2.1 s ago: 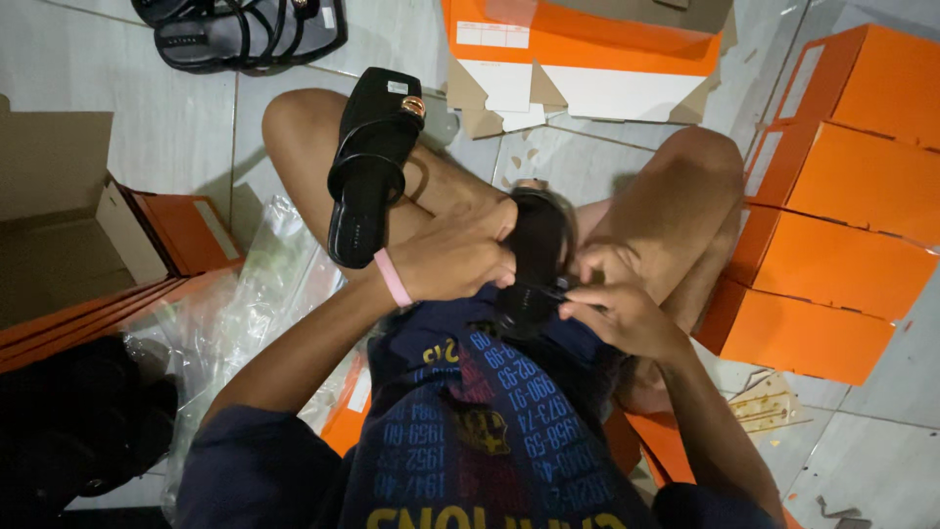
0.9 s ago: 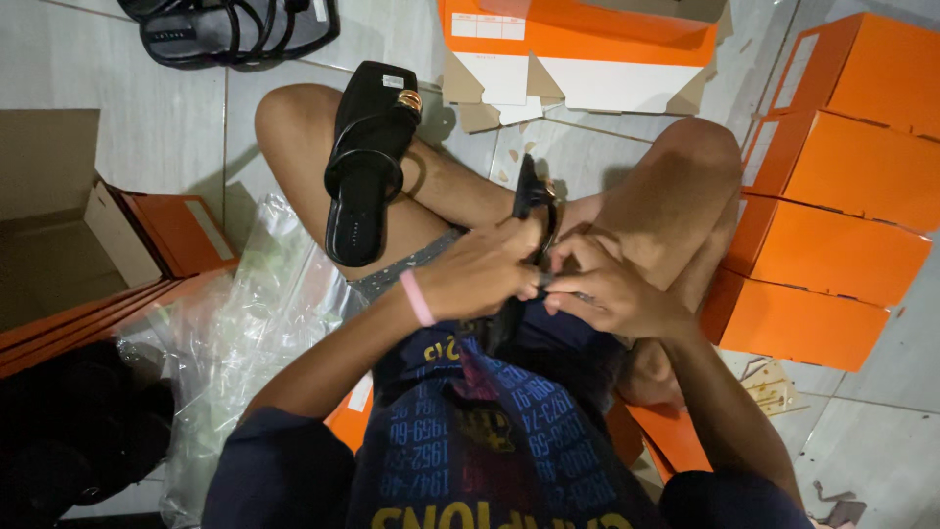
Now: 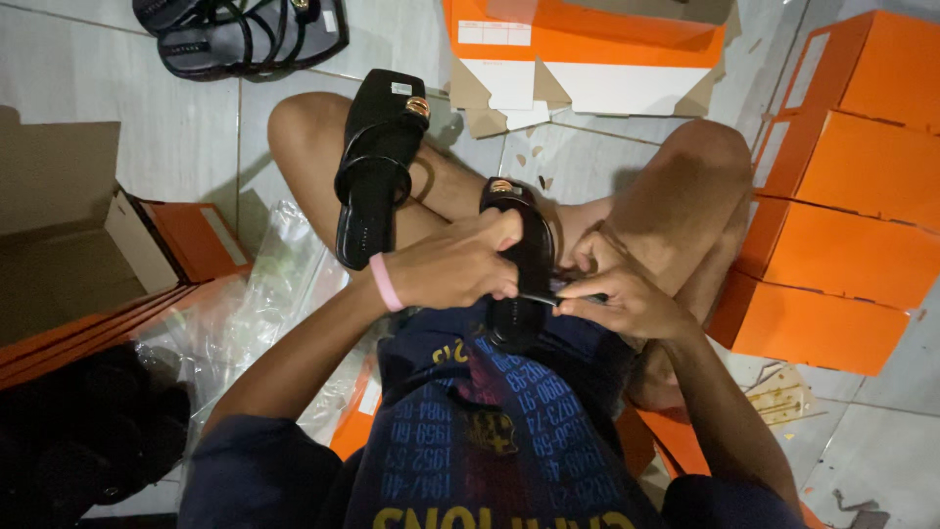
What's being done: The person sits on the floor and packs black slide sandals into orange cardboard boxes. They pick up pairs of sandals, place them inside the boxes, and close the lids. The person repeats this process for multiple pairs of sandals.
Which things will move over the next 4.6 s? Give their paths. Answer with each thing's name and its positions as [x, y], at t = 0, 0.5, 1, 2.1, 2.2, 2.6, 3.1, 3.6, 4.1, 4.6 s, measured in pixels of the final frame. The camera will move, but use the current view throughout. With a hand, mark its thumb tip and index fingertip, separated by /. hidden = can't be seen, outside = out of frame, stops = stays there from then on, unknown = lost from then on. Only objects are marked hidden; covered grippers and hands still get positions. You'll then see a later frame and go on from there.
black slide sandal with gold ornament: [521, 264] [545, 253] [541, 269] [546, 244] [546, 241] [547, 243] [546, 246] [544, 241] [545, 230] [544, 230]
small translucent greenish bottle: hidden hidden [514, 251] hidden hidden hidden hidden hidden [518, 179] hidden
left hand: [504, 299]/[493, 294] [548, 307]/[527, 293] [497, 304]/[480, 295] [525, 273]/[518, 264] [530, 272]/[515, 263] [537, 275]/[526, 267] [542, 264]/[530, 255] [549, 260]/[538, 249] [525, 212]/[521, 163] [527, 273]/[522, 241]
right hand: [561, 312]/[552, 301] [544, 308]/[542, 286] [553, 307]/[551, 289] [541, 282]/[550, 268] [547, 283]/[550, 265] [551, 283]/[551, 266] [549, 278]/[552, 262] [551, 273]/[555, 256] [568, 255]/[563, 246] [594, 252]/[603, 203]

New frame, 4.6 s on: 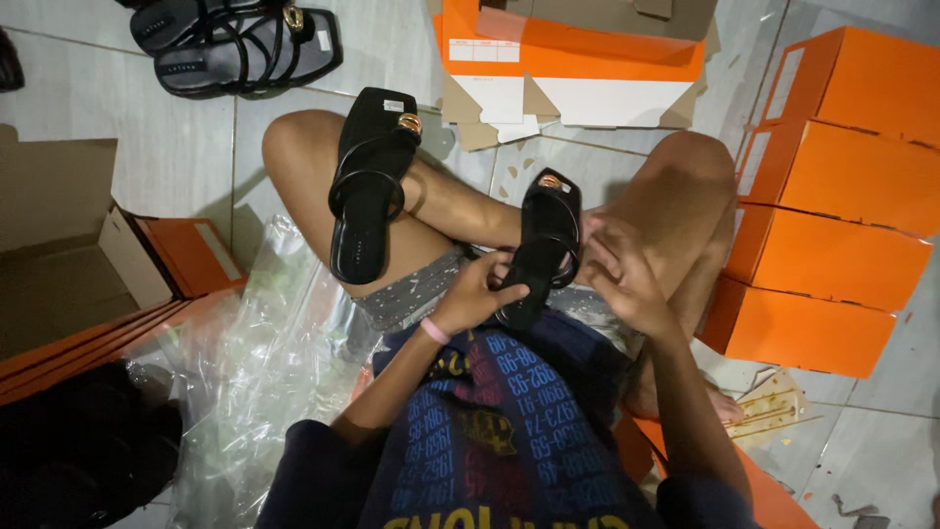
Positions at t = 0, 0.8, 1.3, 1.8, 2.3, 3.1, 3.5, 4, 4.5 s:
black slide sandal with gold ornament: [540, 250] [533, 211] [531, 197] [535, 196] [537, 195] [540, 188] [539, 186] [529, 186] [547, 211]
left hand: [525, 292]/[520, 261] [531, 280]/[513, 236] [536, 271]/[510, 229] [537, 273]/[511, 234] [536, 272]/[511, 235] [538, 268]/[513, 230] [533, 264]/[506, 227] [514, 258]/[500, 223] [509, 271]/[507, 234]
right hand: [589, 270]/[596, 223] [563, 262]/[568, 251] [566, 254]/[572, 235] [571, 248]/[570, 247] [575, 248]/[574, 252] [567, 244]/[563, 242] [571, 242]/[573, 242] [577, 251]/[573, 229] [568, 253]/[560, 251]

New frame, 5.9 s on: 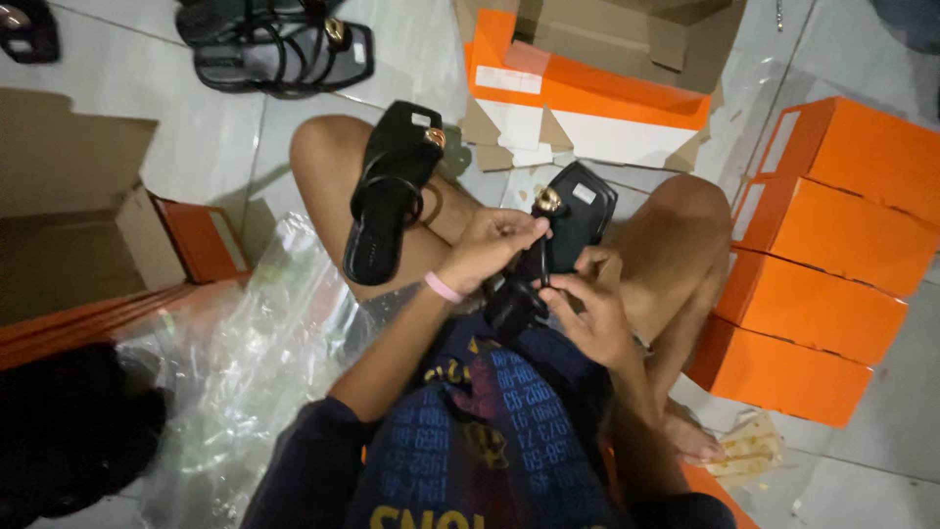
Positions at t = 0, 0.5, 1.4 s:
black slide sandal with gold ornament: [552, 247] [549, 224] [556, 219]
left hand: [543, 227]/[546, 235] [544, 230]/[554, 233] [562, 239]/[558, 247]
right hand: [544, 298]/[546, 285] [543, 251]/[543, 247] [551, 258]/[551, 250]

